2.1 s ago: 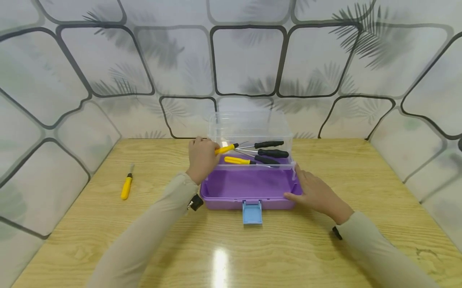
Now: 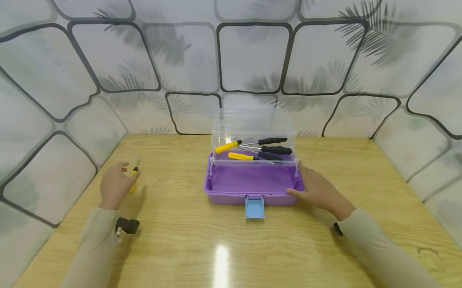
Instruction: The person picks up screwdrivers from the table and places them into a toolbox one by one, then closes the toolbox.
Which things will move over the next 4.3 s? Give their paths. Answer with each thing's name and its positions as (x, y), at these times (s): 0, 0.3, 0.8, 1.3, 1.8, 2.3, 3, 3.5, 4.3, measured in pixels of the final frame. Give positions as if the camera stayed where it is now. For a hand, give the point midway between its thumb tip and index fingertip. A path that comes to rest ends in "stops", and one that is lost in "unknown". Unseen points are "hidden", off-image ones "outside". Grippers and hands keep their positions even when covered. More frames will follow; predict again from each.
yellow-handled screwdriver: (134, 176) (135, 174) (134, 174) (134, 175) (134, 175) (134, 174) (135, 175) (135, 174) (139, 166)
left hand: (135, 169) (135, 175) (136, 180) (133, 181) (133, 183) (132, 184) (130, 184) (132, 184) (136, 174)

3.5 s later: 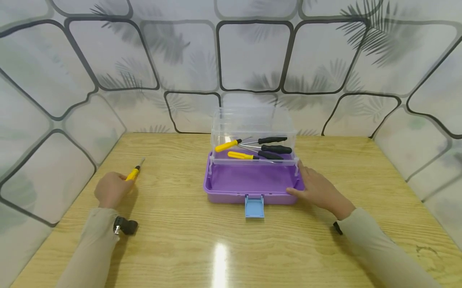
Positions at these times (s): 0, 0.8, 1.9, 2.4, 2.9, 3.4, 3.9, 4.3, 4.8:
yellow-handled screwdriver: (134, 173) (138, 165) (175, 151) (190, 149) (188, 148) (205, 146) (222, 143) (233, 143) (236, 148)
left hand: (131, 182) (135, 173) (168, 157) (184, 156) (181, 156) (197, 152) (213, 148) (223, 148) (227, 152)

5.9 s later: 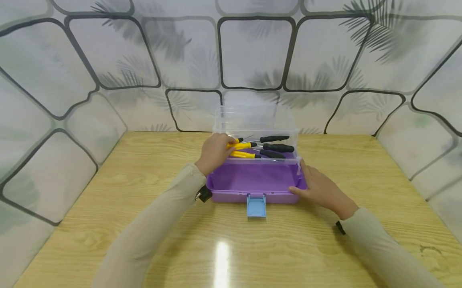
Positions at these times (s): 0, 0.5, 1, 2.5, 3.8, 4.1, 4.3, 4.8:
left hand: (236, 146) (235, 147) (233, 148) (203, 147) (209, 137) (211, 137) stops

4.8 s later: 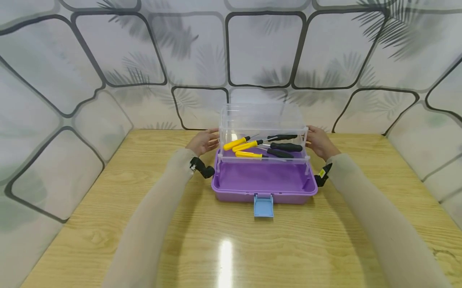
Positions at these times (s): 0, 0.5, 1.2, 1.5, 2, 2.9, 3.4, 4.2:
left hand: (220, 132) (220, 133) (219, 131) (219, 131) (219, 128) (216, 124) (213, 124) (212, 128)
right hand: (298, 130) (300, 129) (300, 127) (302, 127) (304, 126) (307, 126) (310, 126) (313, 133)

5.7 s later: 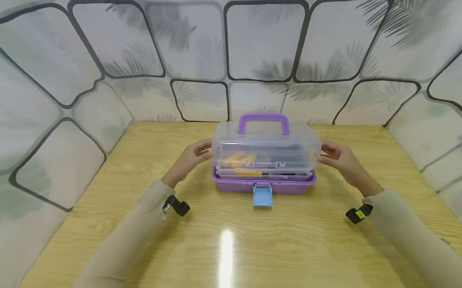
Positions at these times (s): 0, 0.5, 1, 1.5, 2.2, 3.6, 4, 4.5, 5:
left hand: (215, 147) (216, 158) (216, 158) (217, 147) (221, 147) stops
right hand: (313, 151) (310, 158) (309, 160) (311, 162) (283, 194) (263, 180) (263, 177) (260, 186) (259, 186)

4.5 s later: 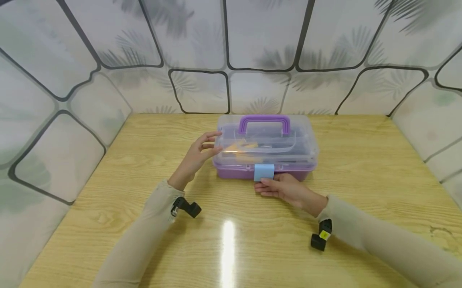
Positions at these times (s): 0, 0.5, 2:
right hand: (261, 179) (261, 179) (269, 168)

